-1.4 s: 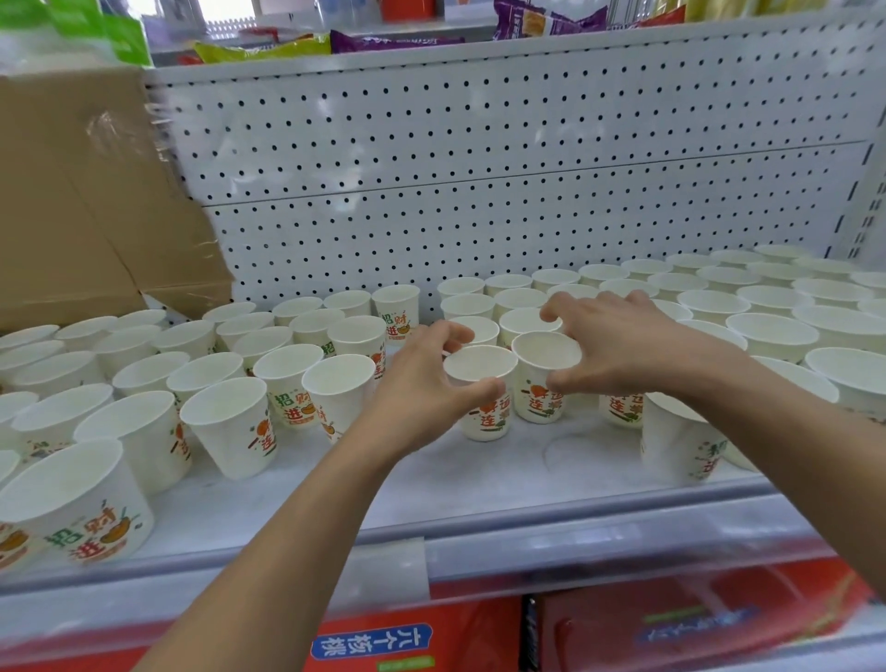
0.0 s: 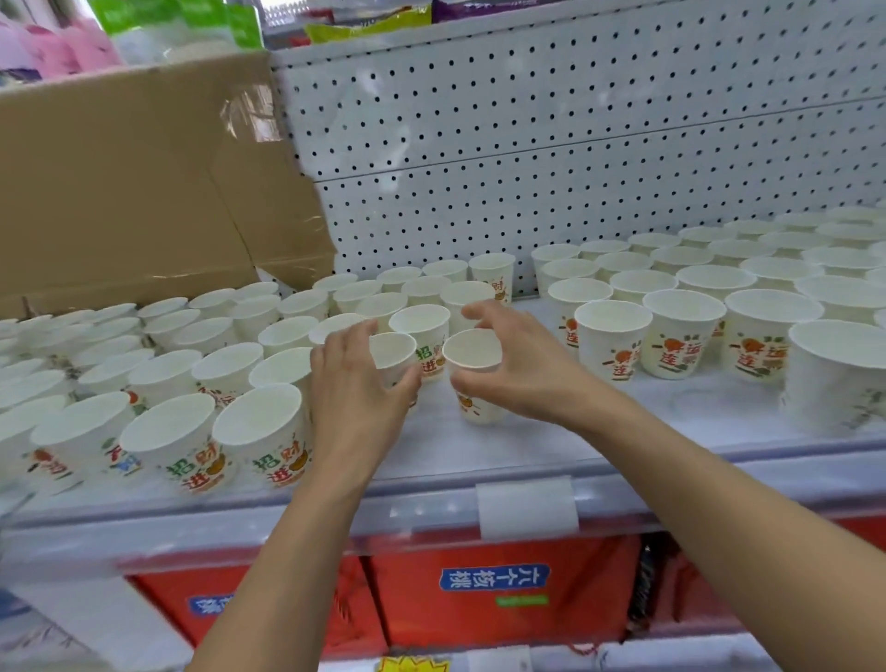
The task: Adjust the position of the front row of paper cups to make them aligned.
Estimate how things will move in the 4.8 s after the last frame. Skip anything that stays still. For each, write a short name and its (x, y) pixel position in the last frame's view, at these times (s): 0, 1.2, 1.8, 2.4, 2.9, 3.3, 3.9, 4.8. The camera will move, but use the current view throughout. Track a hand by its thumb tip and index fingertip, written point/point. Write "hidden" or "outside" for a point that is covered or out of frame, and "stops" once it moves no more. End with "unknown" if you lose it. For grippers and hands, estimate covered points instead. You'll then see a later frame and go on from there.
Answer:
white printed paper cup: (392, 360) (634, 386) (652, 380) stops
white printed paper cup: (475, 371) (692, 369) (709, 364) stops
white printed paper cup: (446, 272) (446, 272) (446, 272) (446, 272) (465, 267) (457, 251) (457, 251) (448, 261)
white printed paper cup: (468, 302) (468, 302) (468, 302) (468, 302) (468, 302) (470, 311) (506, 305) (518, 308)
white printed paper cup: hidden hidden hidden (429, 286) (429, 286) (428, 284) (454, 308) (461, 306)
left hand: (414, 361)/(374, 316) (675, 408)/(626, 327) (534, 319)/(499, 279) (425, 260)/(435, 258) (468, 265)/(477, 265) (429, 279)/(431, 272) (443, 285)/(456, 275) (410, 278)/(420, 278)
right hand: (451, 370)/(458, 302) (735, 359)/(723, 359) (615, 283)/(602, 273) (494, 253)/(493, 255) (502, 269)/(507, 263) (465, 285)/(469, 286) (508, 268)/(519, 261) (452, 270)/(452, 269)

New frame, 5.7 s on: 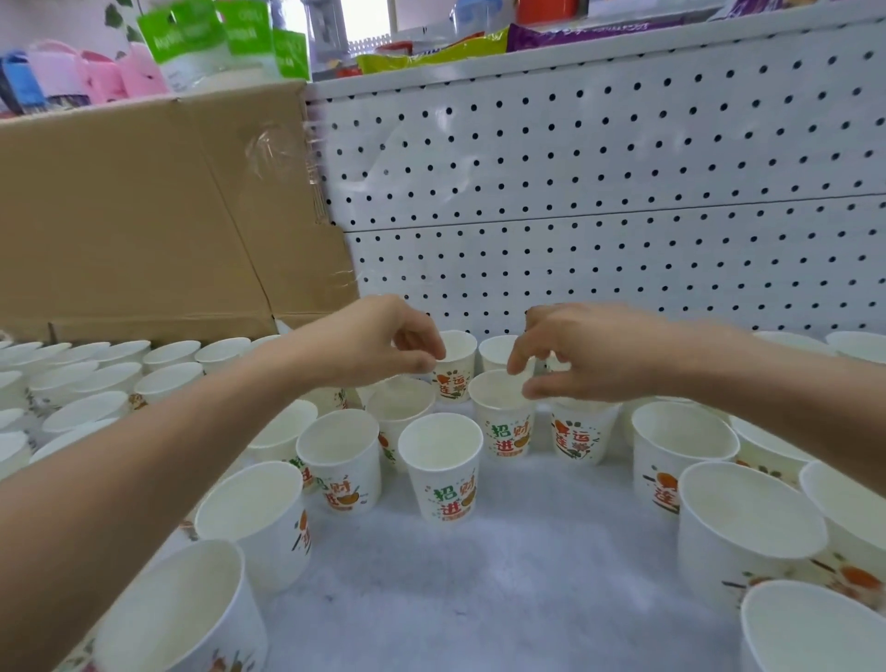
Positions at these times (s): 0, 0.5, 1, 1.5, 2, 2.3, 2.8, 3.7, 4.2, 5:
white printed paper cup: (399, 413) (420, 413) (441, 394) (453, 394) (445, 400) stops
white printed paper cup: (443, 466) (443, 466) (443, 466) (443, 466) (443, 466) (484, 467) (592, 466) (596, 465) (596, 465) hidden
white printed paper cup: (342, 459) (342, 459) (342, 459) (342, 459) (342, 459) (360, 471) (505, 472) (508, 460) (508, 460) hidden
white printed paper cup: (187, 617) (187, 617) (187, 617) (187, 617) (187, 617) (187, 617) (187, 617) (187, 617) (274, 601) (582, 586)
white printed paper cup: (69, 671) (69, 671) (69, 671) (69, 671) (69, 671) (69, 671) hidden hidden (92, 646) (501, 544)
left hand: (435, 359)/(447, 357) (473, 396)/(471, 388) (449, 394)/(459, 374) (457, 404)/(459, 392) (411, 396)/(401, 402) (351, 467)/(362, 461) (514, 467)/(519, 455) (115, 639)/(142, 608) (196, 525)/(233, 509) (503, 575)/(510, 564)
right hand: (513, 389)/(502, 370) (536, 408)/(533, 396) (523, 391)/(522, 386) (561, 405)/(592, 393) (496, 453)/(473, 422) (500, 465)/(501, 460) (604, 484)/(612, 480) outside/(187, 589) (246, 653)/(251, 634) (597, 549)/(593, 545)

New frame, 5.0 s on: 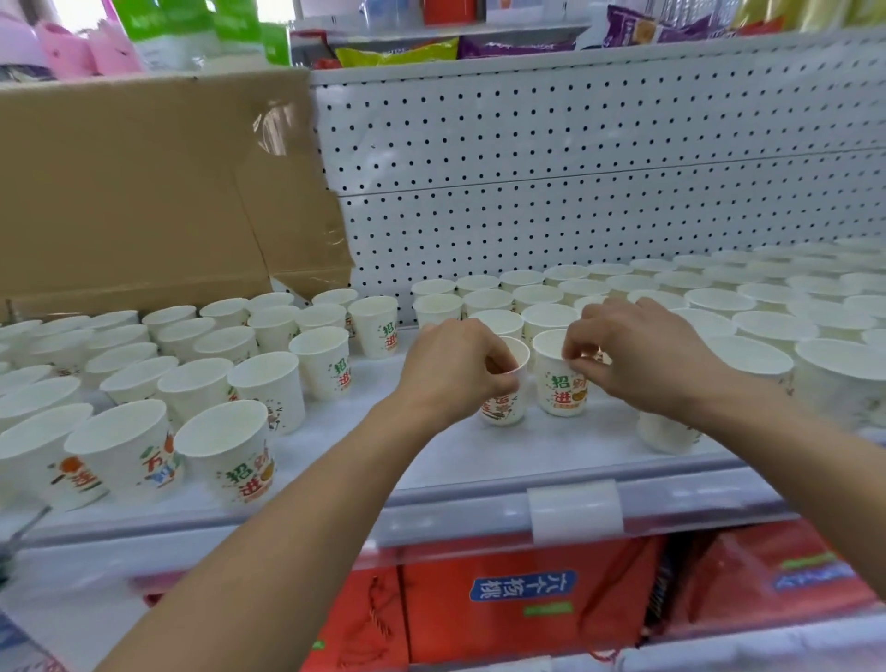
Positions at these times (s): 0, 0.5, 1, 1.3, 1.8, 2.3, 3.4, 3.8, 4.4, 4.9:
white printed paper cup: (228, 450) (228, 450) (228, 450) (223, 450) (480, 399) (574, 409) (599, 399) hidden hidden hidden
white printed paper cup: (127, 448) (127, 448) (127, 448) (135, 443) (375, 431) (479, 420) (531, 411) (531, 411) hidden hidden
white printed paper cup: (375, 324) (375, 324) (375, 324) (375, 324) (375, 324) (375, 324) (375, 324) (375, 324) (380, 308) (403, 286)
white printed paper cup: hidden hidden hidden hidden hidden hidden (336, 299) (336, 299) (325, 294) (350, 287)
left hand: (516, 378)/(518, 374) (520, 358)/(504, 323) (129, 459)/(80, 405) (156, 463)/(141, 457) (397, 428)/(359, 430) (510, 438)/(462, 358) (411, 362)/(396, 327) (342, 303)/(340, 310) (337, 284)/(326, 286) (346, 294)/(337, 287)
right hand: (566, 350)/(563, 353) (542, 349)/(532, 324) (217, 480)/(241, 358) (176, 476)/(207, 375) (442, 417)/(475, 338) (545, 431)/(556, 361) (493, 319)/(481, 309) (389, 315)/(373, 308) (376, 304)/(379, 297) (407, 308)/(420, 302)

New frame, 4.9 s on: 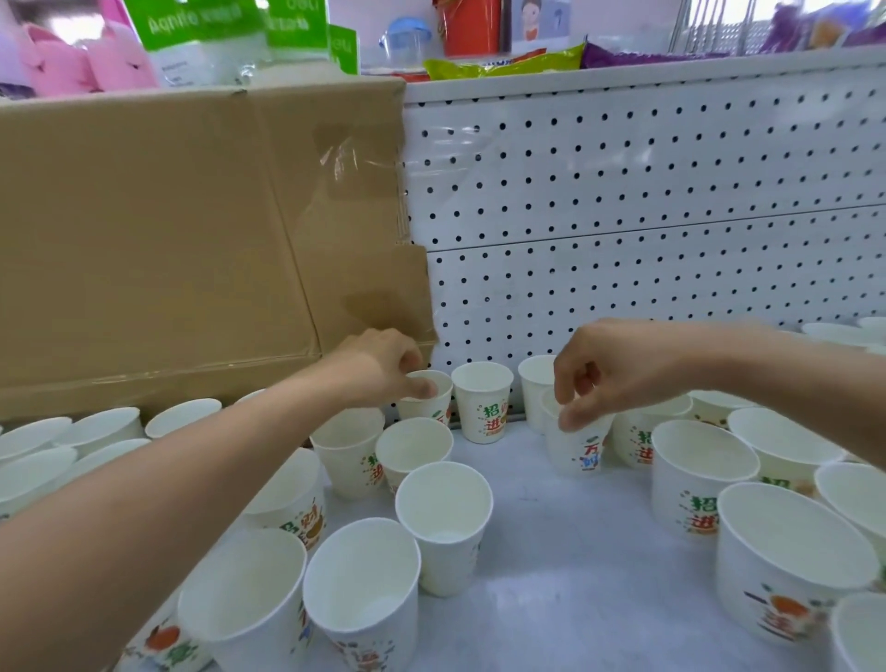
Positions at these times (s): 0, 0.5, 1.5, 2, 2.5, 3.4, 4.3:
white printed paper cup: (444, 524) (444, 524) (494, 451) (506, 447) (513, 450) stops
white printed paper cup: (414, 449) (414, 449) (410, 471) (432, 460) (436, 453) stops
white printed paper cup: hidden hidden hidden hidden hidden (295, 411) (344, 409)
white printed paper cup: hidden hidden hidden hidden hidden (251, 424) (281, 423)
left hand: (439, 387)/(418, 372) (373, 466)/(389, 417) (436, 456)/(441, 444) (425, 456)/(439, 450) (341, 437)/(344, 421) (259, 388)/(276, 395) (297, 407)/(283, 389)
right hand: (555, 424)/(567, 409) (468, 505)/(453, 473) (477, 438)/(485, 439) (515, 439)/(512, 441) (421, 442)/(417, 417) (330, 422)/(311, 451) (342, 416)/(345, 413)

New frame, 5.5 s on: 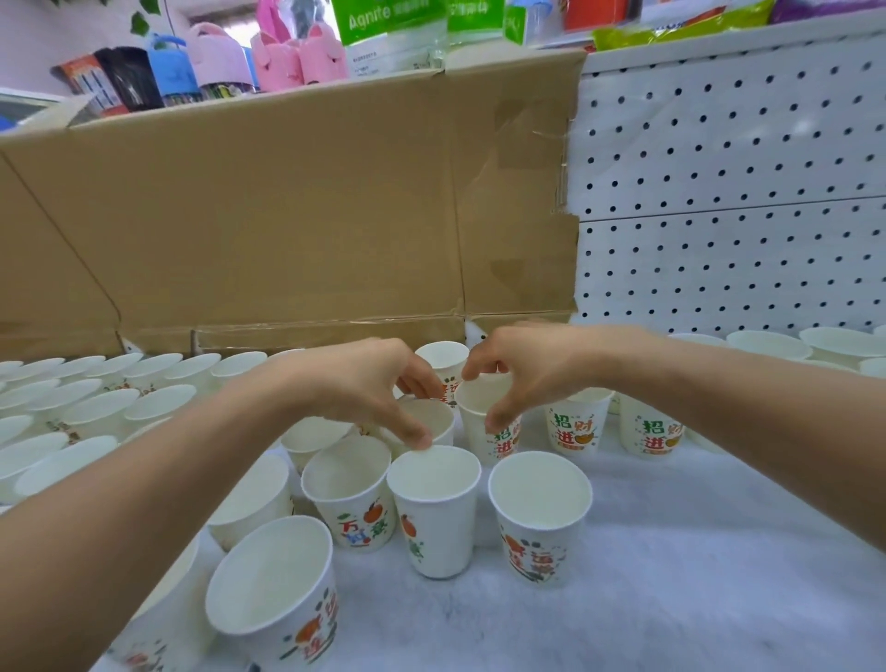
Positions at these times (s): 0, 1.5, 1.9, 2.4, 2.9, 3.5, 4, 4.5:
white printed paper cup: (419, 423) (441, 411) stops
white printed paper cup: (540, 514) (540, 514) (575, 517) (758, 464) (765, 480) (791, 472) (795, 467) (801, 528)
white printed paper cup: (436, 507) (436, 507) (467, 524) (654, 482) (662, 485) (687, 468) (686, 461) (683, 476)
left hand: (434, 440)/(450, 394) (473, 407)/(462, 374) (499, 551)/(506, 450) (661, 501)/(690, 408) (744, 490)/(660, 414) (727, 471)/(665, 407) (725, 459)/(669, 398) (749, 593)/(659, 490)
right hand: (478, 431)/(457, 377) (485, 400)/(480, 370) (566, 548)/(520, 453) (712, 447)/(737, 388) (731, 458)/(734, 399) (783, 465)/(743, 385) (788, 462)/(752, 389) (774, 637)/(689, 495)

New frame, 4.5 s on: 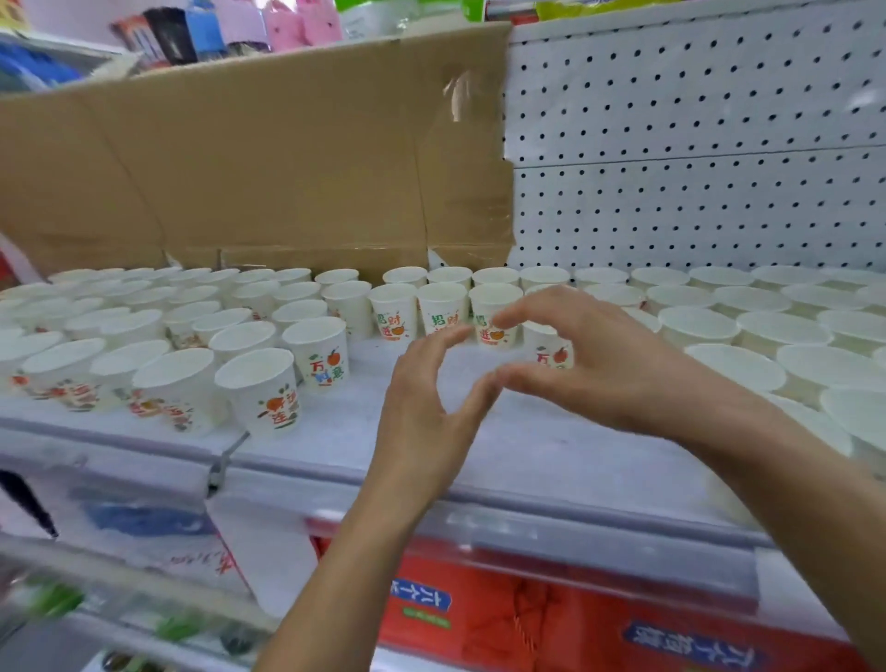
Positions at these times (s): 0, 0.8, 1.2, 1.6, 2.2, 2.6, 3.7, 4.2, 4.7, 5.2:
white printed paper cup: (530, 342) (492, 342) (492, 342) hidden hidden hidden hidden hidden hidden hidden
white printed paper cup: (260, 392) (265, 389) (436, 376) (446, 361) (476, 341) (411, 338) hidden hidden hidden hidden
white printed paper cup: (180, 391) (174, 388) (321, 390) (378, 370) (417, 339) hidden hidden hidden hidden hidden
white printed paper cup: hidden hidden (170, 345) (170, 345) (170, 345) (170, 345) (170, 345) (253, 359) (481, 386) (503, 387)
white printed paper cup: hidden hidden (214, 339) (214, 339) (214, 339) (214, 339) hidden (309, 353) (458, 387) (478, 388)
left hand: (506, 371)/(478, 323) (208, 409)/(145, 352) (343, 417)/(317, 349) (369, 364)/(381, 334) (415, 327)/(429, 322) (304, 327)/(312, 296) (235, 322)/(260, 294) (280, 359)/(293, 343) (465, 388)/(477, 370) (485, 372)/(483, 350)
right hand: (488, 370)/(483, 318) (223, 415)/(275, 332) (395, 389)/(448, 328) (454, 365)/(457, 345) (483, 328)/(478, 323) (401, 330)/(393, 309) (294, 328)/(304, 306) (364, 370)/(356, 365) (590, 385)/(548, 380) (559, 379)/(558, 379)

